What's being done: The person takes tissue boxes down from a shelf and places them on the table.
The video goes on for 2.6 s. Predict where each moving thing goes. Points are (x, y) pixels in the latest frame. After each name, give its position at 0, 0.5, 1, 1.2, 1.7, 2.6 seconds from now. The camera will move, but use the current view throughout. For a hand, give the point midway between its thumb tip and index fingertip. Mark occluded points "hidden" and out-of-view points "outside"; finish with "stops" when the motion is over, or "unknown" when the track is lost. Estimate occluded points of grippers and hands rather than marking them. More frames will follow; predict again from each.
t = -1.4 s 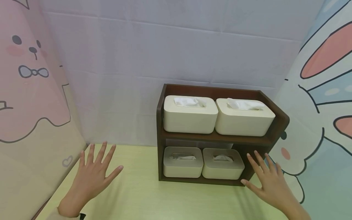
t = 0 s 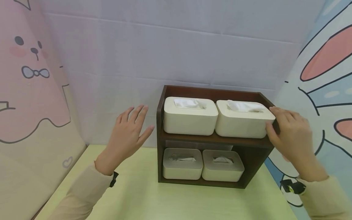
left hand: (149, 117) (162, 108) (160, 109) stops
right hand: (269, 115) (277, 111) (280, 115) (280, 116) (280, 119) (280, 119)

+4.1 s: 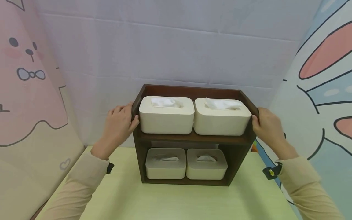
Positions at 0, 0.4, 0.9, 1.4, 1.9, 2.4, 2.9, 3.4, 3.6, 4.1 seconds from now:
dark brown wooden shelf: (194, 138) (187, 138) (184, 137) stops
cream tissue box: (167, 115) (167, 115) (167, 115) (167, 115) (167, 115) (167, 115) (167, 115) (156, 114) stops
left hand: (134, 109) (127, 109) (123, 109) (124, 108) (129, 99) (153, 100) (158, 107) (161, 108) stops
right hand: (255, 115) (248, 115) (244, 115) (243, 113) (241, 104) stops

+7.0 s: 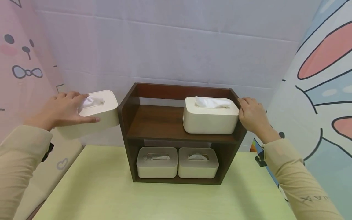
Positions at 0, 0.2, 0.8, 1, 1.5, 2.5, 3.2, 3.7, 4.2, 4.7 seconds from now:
cream tissue box: hidden (93, 122) (99, 142) (103, 149) (107, 158) (108, 170) (106, 170) (105, 166) stops

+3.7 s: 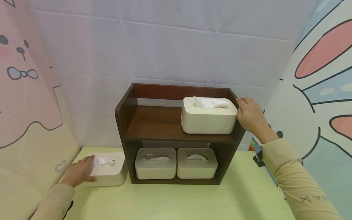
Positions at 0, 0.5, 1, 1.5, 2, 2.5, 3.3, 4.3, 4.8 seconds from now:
left hand: (94, 169) (94, 169) (95, 162) (98, 130) (105, 105) (121, 90) (157, 96) (193, 104) (201, 103)

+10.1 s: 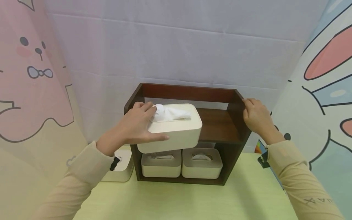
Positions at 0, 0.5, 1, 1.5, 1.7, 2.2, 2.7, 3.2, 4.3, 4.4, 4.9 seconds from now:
cream tissue box: (168, 127) (156, 136) (146, 146) (139, 158) (136, 165) (129, 182) (121, 192) (112, 195) (104, 196) (103, 196) (98, 195)
left hand: (161, 125) (147, 136) (134, 144) (129, 158) (128, 166) (123, 183) (116, 192) (108, 196) (97, 197) (96, 196) (90, 194)

